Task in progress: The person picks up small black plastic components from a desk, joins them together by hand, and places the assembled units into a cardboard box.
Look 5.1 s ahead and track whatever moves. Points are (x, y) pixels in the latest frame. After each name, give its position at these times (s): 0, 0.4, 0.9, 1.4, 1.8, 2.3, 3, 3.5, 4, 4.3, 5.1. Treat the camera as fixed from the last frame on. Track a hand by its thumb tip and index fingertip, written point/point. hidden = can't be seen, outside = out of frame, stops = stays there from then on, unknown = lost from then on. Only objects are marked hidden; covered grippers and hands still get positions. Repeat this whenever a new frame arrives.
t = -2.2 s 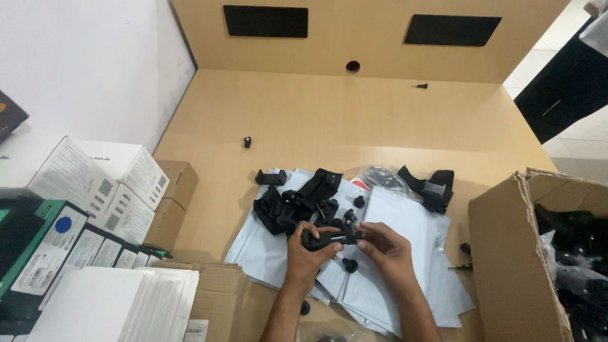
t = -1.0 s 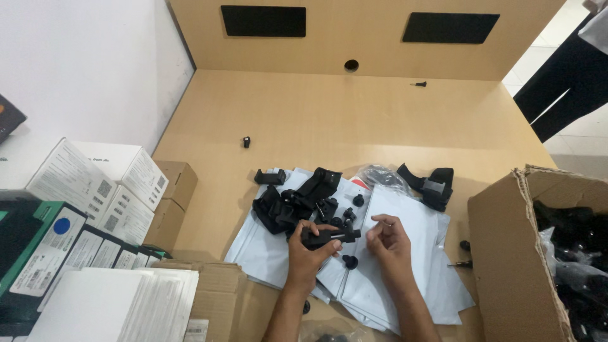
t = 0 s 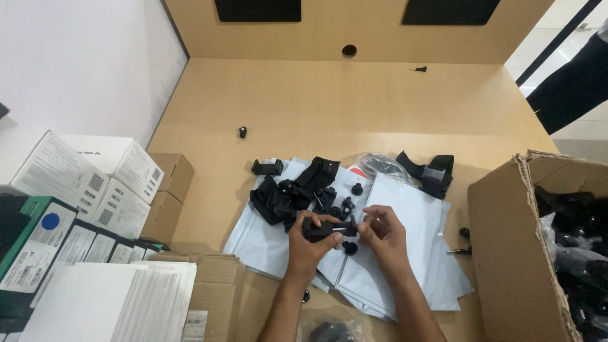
right hand: (361, 228)/(366, 216) (361, 226)/(360, 217) (362, 226)/(358, 214) (359, 230)/(358, 218) (358, 221)/(354, 220) (360, 232)/(359, 221) (358, 231)/(363, 206) (362, 232)/(368, 206) (369, 218)/(367, 206) (365, 219)/(366, 206) (356, 234)/(362, 208)

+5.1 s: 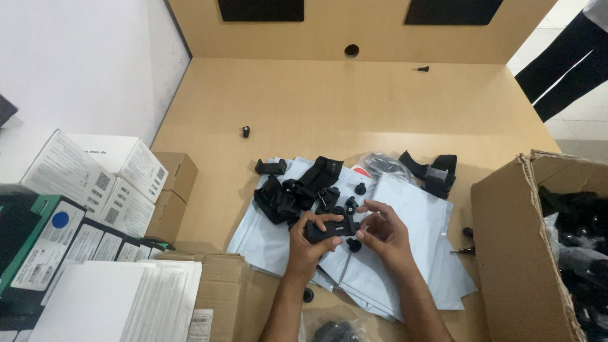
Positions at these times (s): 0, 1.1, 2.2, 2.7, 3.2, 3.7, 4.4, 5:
right hand: (359, 232)/(365, 207) (365, 221)/(364, 209) (361, 235)/(366, 213) (363, 227)/(364, 209) (361, 234)/(367, 205) (361, 226)/(364, 204) (360, 232)/(364, 208) (360, 233)/(363, 211)

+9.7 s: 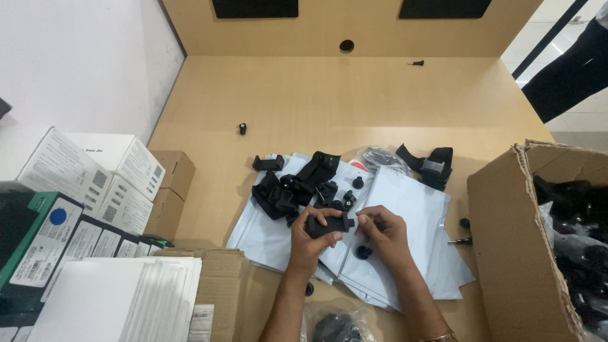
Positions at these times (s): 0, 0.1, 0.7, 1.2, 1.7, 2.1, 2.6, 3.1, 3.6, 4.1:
black phone holder clamp: (328, 224) (328, 225) (327, 225) (328, 225) (335, 227) (298, 254) (309, 262) (320, 269) (330, 276) (336, 273)
round black mount adapter: (364, 252) (364, 252) (364, 252) (364, 252) (364, 252) (356, 255) (379, 237) (397, 244) (385, 233) hidden
round black mount adapter: (309, 289) (309, 289) (309, 289) (309, 289) (309, 289) (309, 289) (305, 278) (321, 298) (314, 251) hidden
left hand: (340, 237)/(321, 225) (340, 237)/(321, 225) (340, 237)/(322, 225) (342, 236)/(321, 224) (346, 239)/(328, 224) (297, 232)/(295, 222) (327, 280)/(307, 263) (336, 294)/(328, 295) (303, 248)/(316, 245) (313, 246)/(322, 237)
right hand: (354, 225)/(356, 214) (354, 230)/(357, 211) (354, 231)/(357, 210) (357, 223)/(353, 211) (369, 214)/(365, 212) (354, 248)/(362, 231) (380, 220)/(376, 224) (387, 208)/(396, 226) (405, 207)/(387, 217) (372, 224)/(356, 231)

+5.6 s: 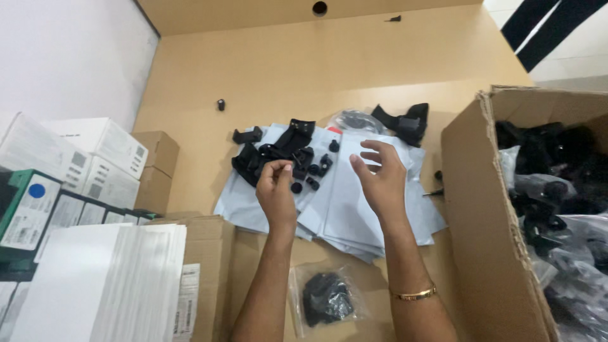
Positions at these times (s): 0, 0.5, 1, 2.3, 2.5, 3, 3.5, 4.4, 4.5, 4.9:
handful of small black parts: hidden hidden hidden (286, 192) (282, 193) hidden hidden (291, 272) (298, 276) (280, 297)
left hand: (290, 165)/(292, 163) (282, 179)/(281, 178) (287, 176)/(287, 175) (266, 180)/(278, 164) (261, 181)/(273, 173) (256, 172)/(260, 163) (271, 237)/(267, 228) (265, 255)/(287, 241) (270, 259)/(292, 244) (266, 283)/(277, 279)
right hand: (351, 157)/(363, 143) (294, 189)/(302, 143) (309, 171)/(305, 143) (300, 162)/(281, 163) (319, 151)/(304, 151) (303, 151)/(297, 140) (290, 161)/(286, 151) (310, 215)/(309, 209) (294, 254)/(290, 244) (298, 209)/(302, 196)

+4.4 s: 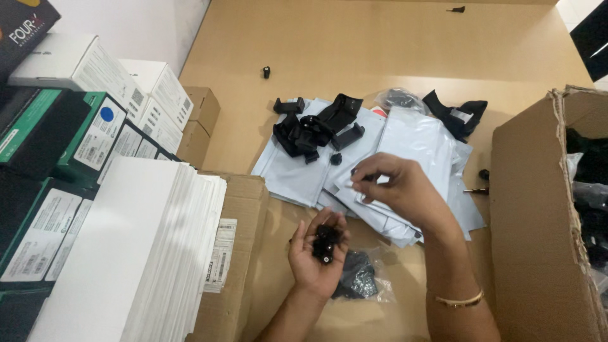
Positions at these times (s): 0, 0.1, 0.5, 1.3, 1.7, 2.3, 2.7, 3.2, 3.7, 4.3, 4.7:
handful of small black parts: (325, 243) (332, 249) (309, 266) hidden hidden (295, 260) (302, 262) (304, 259) (297, 269) (302, 275) (358, 244)
small black pronged adapter: (280, 235) (280, 235) (280, 235) (264, 244) (269, 245) (269, 245) (269, 245) (269, 245) (269, 245) (301, 216) (370, 249)
small black knob: (335, 159) (335, 159) (335, 159) (326, 164) (314, 162) (315, 177) hidden hidden hidden hidden hidden
small black screw: hidden hidden hidden hidden hidden hidden (306, 181) (302, 197) (298, 210) hidden hidden
left hand: (302, 223)/(326, 212) (306, 227)/(331, 216) (297, 251)/(308, 248) (290, 245)/(272, 233) (301, 251)/(296, 253) (282, 238)/(296, 224) (284, 242)/(299, 230) (286, 245)/(302, 231) (281, 251)/(294, 249) (283, 262)/(300, 250) (340, 227)/(358, 217)
right hand: (358, 188)/(358, 183) (340, 222)/(336, 212) (345, 181)/(350, 170) (325, 167)/(320, 149) (314, 169)/(316, 156) (310, 184)/(312, 173) (301, 248)/(298, 226) (313, 178)/(310, 176) (300, 214)/(302, 208) (298, 229)/(302, 214) (385, 243)/(393, 204)

